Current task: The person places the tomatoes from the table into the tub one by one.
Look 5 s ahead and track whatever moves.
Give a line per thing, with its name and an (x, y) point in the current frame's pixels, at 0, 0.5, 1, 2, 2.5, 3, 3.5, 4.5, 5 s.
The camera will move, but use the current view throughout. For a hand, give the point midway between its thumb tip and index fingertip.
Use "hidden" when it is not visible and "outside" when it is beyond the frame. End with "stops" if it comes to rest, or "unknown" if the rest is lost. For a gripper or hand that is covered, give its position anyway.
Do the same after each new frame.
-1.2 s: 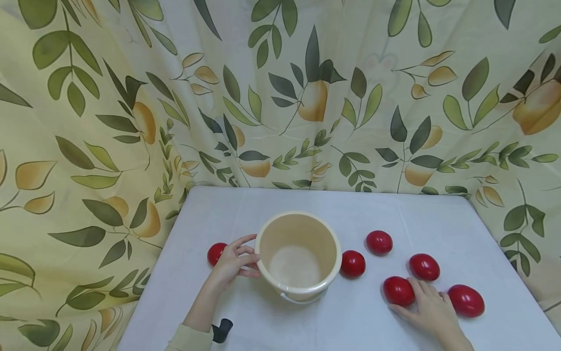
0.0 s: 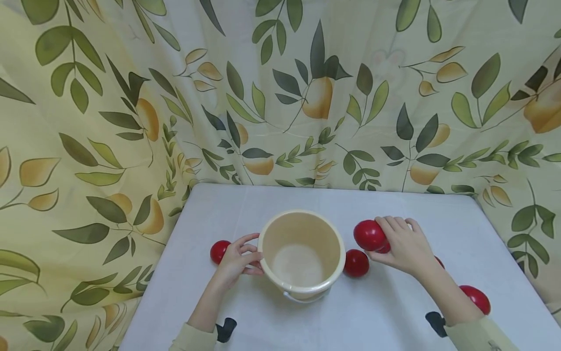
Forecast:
red tomato: (369, 235) (318, 226) (286, 242) (281, 253) (284, 254) (285, 251) stops
right hand: (381, 238) (331, 229) (297, 243) (293, 253) (296, 253) (295, 249) (318, 223) (453, 265) (475, 301)

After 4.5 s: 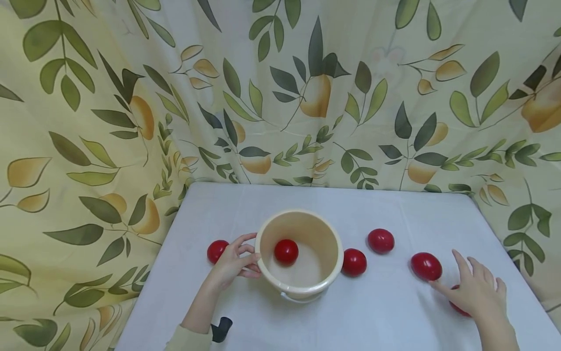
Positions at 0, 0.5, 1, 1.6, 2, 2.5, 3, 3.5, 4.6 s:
red tomato: (459, 300) (459, 300) (467, 300) (468, 299) (468, 281) (421, 243) (363, 224) (308, 235) (281, 266)
right hand: (451, 264) (472, 299) (475, 306) (476, 307) (477, 285) (432, 247) (376, 228) (319, 236) (289, 268)

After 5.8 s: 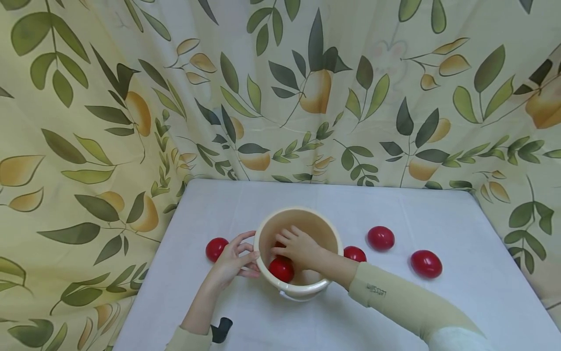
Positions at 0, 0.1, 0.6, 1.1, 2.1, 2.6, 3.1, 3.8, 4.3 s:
red tomato: (426, 263) (426, 263) (426, 263) (426, 263) (426, 263) (425, 264) (422, 263) (398, 232) (349, 220)
right hand: (291, 261) (290, 257) (308, 224) (376, 213) (435, 259) (435, 268) (433, 266) (410, 237) (364, 224)

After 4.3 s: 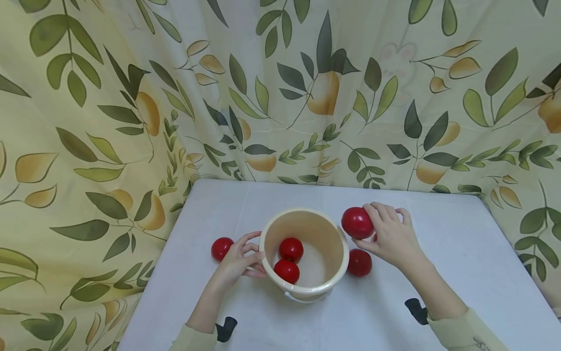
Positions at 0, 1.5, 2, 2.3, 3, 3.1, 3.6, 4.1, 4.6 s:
red tomato: (357, 222) (303, 253) (305, 257) (307, 261) (315, 257) stops
right hand: (371, 227) (315, 253) (321, 258) (322, 260) (317, 254) (313, 247) (363, 211) (392, 234) (396, 244)

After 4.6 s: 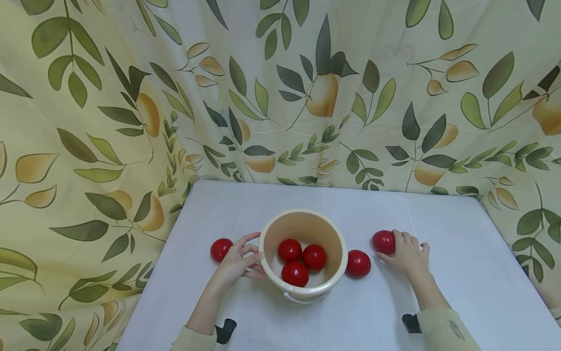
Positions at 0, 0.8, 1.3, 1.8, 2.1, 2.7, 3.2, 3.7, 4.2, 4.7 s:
red tomato: (384, 242) (384, 242) (381, 228) (349, 211) (317, 222) (284, 252) (281, 261) stops
right hand: (394, 245) (395, 243) (392, 229) (360, 213) (328, 225) (294, 253) (291, 261) (289, 262) (307, 229) (361, 234)

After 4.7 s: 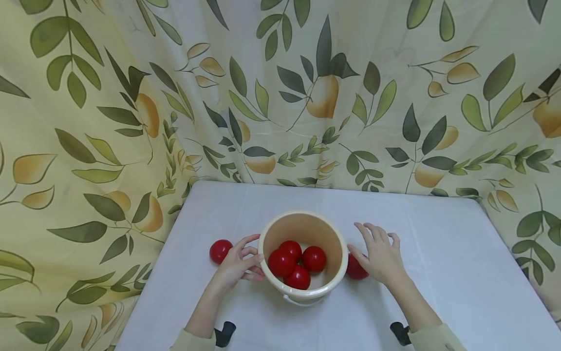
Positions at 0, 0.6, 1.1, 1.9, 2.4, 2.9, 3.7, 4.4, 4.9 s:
red tomato: (356, 267) (356, 267) (357, 265) (360, 224) (316, 228) (296, 243) (297, 243) stops
right hand: (361, 235) (365, 265) (366, 267) (370, 228) (326, 231) (305, 245) (307, 244) (307, 231) (349, 220)

